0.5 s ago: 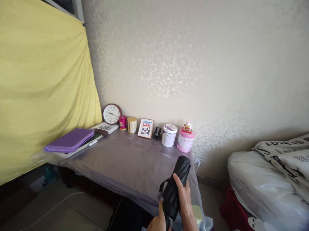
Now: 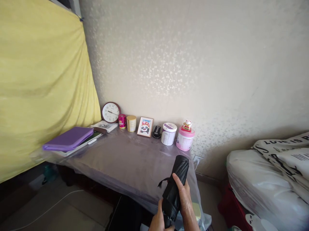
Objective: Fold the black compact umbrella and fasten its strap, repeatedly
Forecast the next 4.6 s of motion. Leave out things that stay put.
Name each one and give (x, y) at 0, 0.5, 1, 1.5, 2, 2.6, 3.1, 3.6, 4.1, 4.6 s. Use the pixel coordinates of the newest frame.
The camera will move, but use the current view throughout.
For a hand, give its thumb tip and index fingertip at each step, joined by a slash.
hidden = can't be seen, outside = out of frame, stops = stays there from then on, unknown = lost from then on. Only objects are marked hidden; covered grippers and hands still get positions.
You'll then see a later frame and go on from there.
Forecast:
black compact umbrella: (174, 189) (176, 189) (174, 187) (173, 188) (172, 178) (170, 179) (168, 180) (166, 184) stops
right hand: (175, 175)/(175, 175) (179, 175)/(175, 175) (176, 173)/(173, 175) (175, 175)/(174, 174) (173, 175)/(181, 170) (174, 181)/(172, 179) (168, 178)/(165, 178) (177, 175)/(176, 174) (168, 179)/(163, 173) (167, 180)/(162, 177)

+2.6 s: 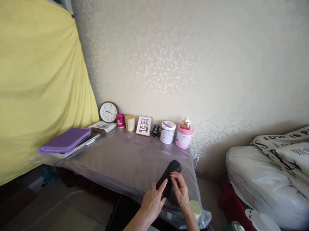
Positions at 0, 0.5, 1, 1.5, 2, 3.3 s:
black compact umbrella: (169, 177) (167, 178) (165, 182) (164, 183) (164, 184) (159, 178)
left hand: (162, 198)/(165, 180) (162, 200)/(166, 183) (155, 210)/(155, 182) (152, 216)/(154, 187) (151, 213)/(156, 185) (143, 195)/(141, 175)
right hand: (173, 179)/(171, 177) (167, 177)/(165, 177) (176, 173)/(175, 172) (167, 177)/(162, 172) (166, 178)/(161, 176) (192, 183)/(190, 182)

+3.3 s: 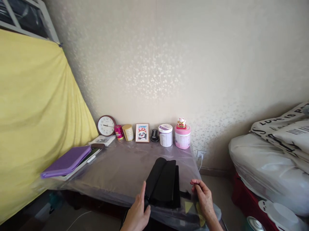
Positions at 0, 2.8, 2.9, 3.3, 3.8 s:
black compact umbrella: (161, 183) (172, 177) (173, 178) (176, 182) (176, 186)
left hand: (147, 204)/(142, 183) (167, 196)/(164, 185) (167, 197)/(164, 185) (164, 201)/(162, 186) (164, 204)/(164, 183)
right hand: (195, 183)/(193, 182) (211, 196)/(211, 200) unknown

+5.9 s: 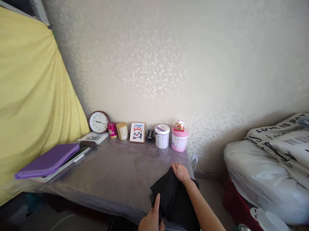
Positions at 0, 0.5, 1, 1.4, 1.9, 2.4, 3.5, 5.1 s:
left hand: (159, 222)/(157, 194) (162, 216)/(158, 193) (162, 217)/(159, 194) (162, 219)/(159, 196) (162, 220)/(158, 197) (162, 216)/(162, 191) (162, 214)/(158, 191) (162, 214)/(157, 194)
right hand: (173, 163)/(171, 168) (199, 182)/(196, 183) (184, 182)/(185, 178) (167, 175)/(169, 169) (164, 174)/(163, 173) (163, 181)/(159, 181) (184, 166)/(183, 164) (165, 172)/(167, 167)

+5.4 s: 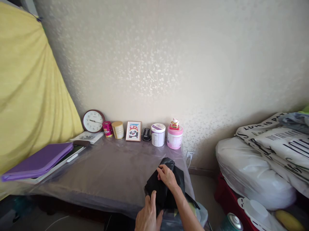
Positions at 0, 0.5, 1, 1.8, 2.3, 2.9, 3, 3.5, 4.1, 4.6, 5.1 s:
left hand: (158, 210)/(155, 190) (157, 209)/(156, 189) (158, 208)/(153, 187) (158, 206)/(153, 188) (157, 202)/(151, 186) (156, 203)/(150, 186) (156, 203)/(150, 186) (155, 204)/(151, 187) (154, 206)/(154, 184) (154, 206)/(153, 187) (154, 205)/(152, 184)
right hand: (159, 169)/(157, 168) (158, 183)/(153, 183) (162, 168)/(158, 168) (187, 173)/(185, 175) (182, 172)/(180, 177) (175, 164)/(174, 167) (173, 162)/(172, 163) (162, 162)/(163, 159) (157, 169)/(155, 166) (157, 183)/(152, 181) (164, 159)/(161, 158)

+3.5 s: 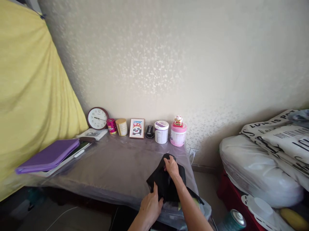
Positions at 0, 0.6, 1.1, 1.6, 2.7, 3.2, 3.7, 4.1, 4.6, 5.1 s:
black compact umbrella: (165, 178) (166, 179) (167, 178) (166, 178) hidden hidden (171, 180) stops
right hand: (166, 159)/(167, 156) (161, 165)/(159, 163) (162, 179)/(157, 176) (168, 156)/(165, 154) unknown

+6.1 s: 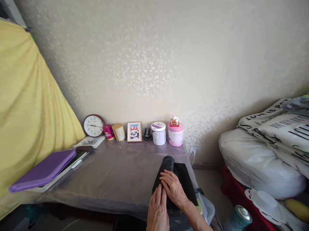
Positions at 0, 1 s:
right hand: (163, 181)/(158, 180) (164, 159)/(162, 158)

